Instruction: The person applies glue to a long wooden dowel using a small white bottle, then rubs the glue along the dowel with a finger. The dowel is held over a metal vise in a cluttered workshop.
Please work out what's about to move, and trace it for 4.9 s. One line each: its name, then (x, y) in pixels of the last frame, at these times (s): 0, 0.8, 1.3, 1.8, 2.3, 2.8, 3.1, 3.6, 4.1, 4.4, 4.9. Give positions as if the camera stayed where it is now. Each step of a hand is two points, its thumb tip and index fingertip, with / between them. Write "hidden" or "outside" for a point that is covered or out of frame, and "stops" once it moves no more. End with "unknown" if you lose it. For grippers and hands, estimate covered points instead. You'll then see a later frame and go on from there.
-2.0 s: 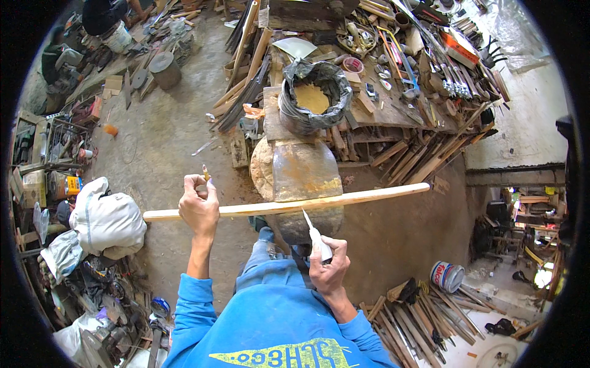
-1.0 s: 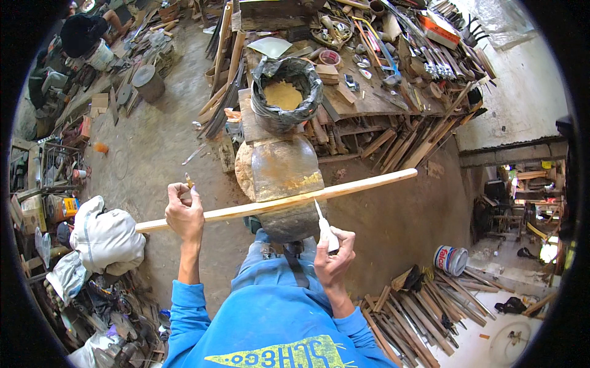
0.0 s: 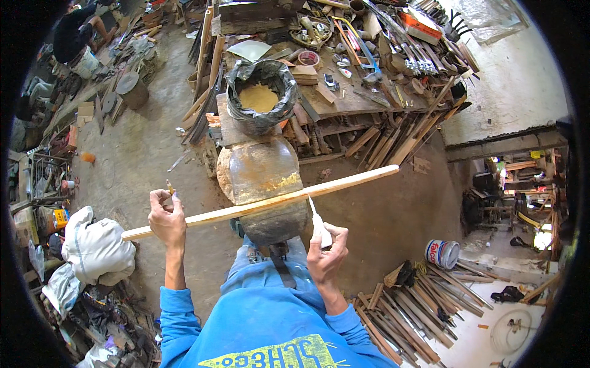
small white glue bottle: (321, 230) (349, 220) (331, 224) (325, 228) (297, 236) (282, 251) (300, 239) (336, 175) (261, 81) (260, 83) (258, 87)
cigarette: (171, 188) (169, 188) (169, 188) (169, 188) (170, 188) (168, 188) (165, 184) (172, 199) (185, 260) (184, 275) (184, 278)
left hand: (174, 195)/(167, 196) (172, 195)/(166, 196) (172, 194)/(166, 196) (172, 195)/(167, 195) (173, 196)/(167, 196) (173, 197)/(172, 193) (174, 195)/(172, 187) (188, 220)/(179, 203) (197, 272)/(188, 259) (196, 280)/(186, 271) (194, 281)/(184, 274)
right hand: (317, 232)/(325, 226) (347, 220)/(354, 218) (329, 226)/(336, 222) (322, 230)/(331, 224) (293, 241)/(303, 233) (276, 258)/(284, 241) (291, 245)/(298, 232) (324, 179)/(329, 170) (259, 88)/(274, 86) (275, 107)/(275, 103) (274, 103)/(274, 97)

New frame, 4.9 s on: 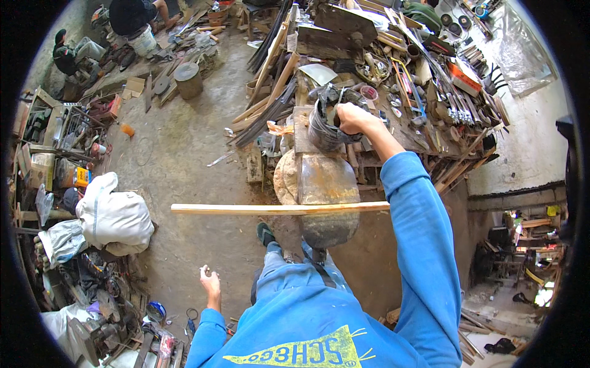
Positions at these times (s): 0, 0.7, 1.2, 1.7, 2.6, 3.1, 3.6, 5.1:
cigarette: (204, 269) (218, 274) (220, 266) (223, 270) (224, 267) (223, 271) (224, 263) (221, 264)
left hand: (213, 273)/(205, 264) (227, 278)/(220, 271) (228, 271)/(221, 263) (231, 274)/(225, 266) (233, 271)/(226, 265) (232, 275)/(225, 268) (232, 267)/(226, 260) (230, 268)/(224, 261)
right hand: (343, 126)/(343, 121) (360, 189)/(361, 187) (372, 212)/(372, 206) (347, 213)/(346, 208) (376, 211)/(376, 203) (296, 234)/(303, 211) (305, 235)/(325, 211) (294, 234)/(317, 209)

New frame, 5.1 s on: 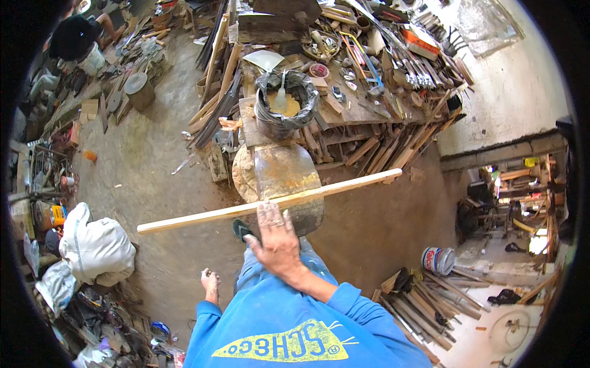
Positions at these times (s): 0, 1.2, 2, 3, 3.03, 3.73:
left hand: (214, 273)/(207, 267) (209, 274)/(203, 269) (207, 270)/(201, 264) (207, 269)/(205, 267) (206, 268)/(204, 266) outside
right hand: (261, 232)/(279, 201) (319, 208)/(339, 190) (337, 199)/(353, 183) (311, 254)/(313, 252) (317, 250)/(318, 250) (294, 245)/(296, 241)

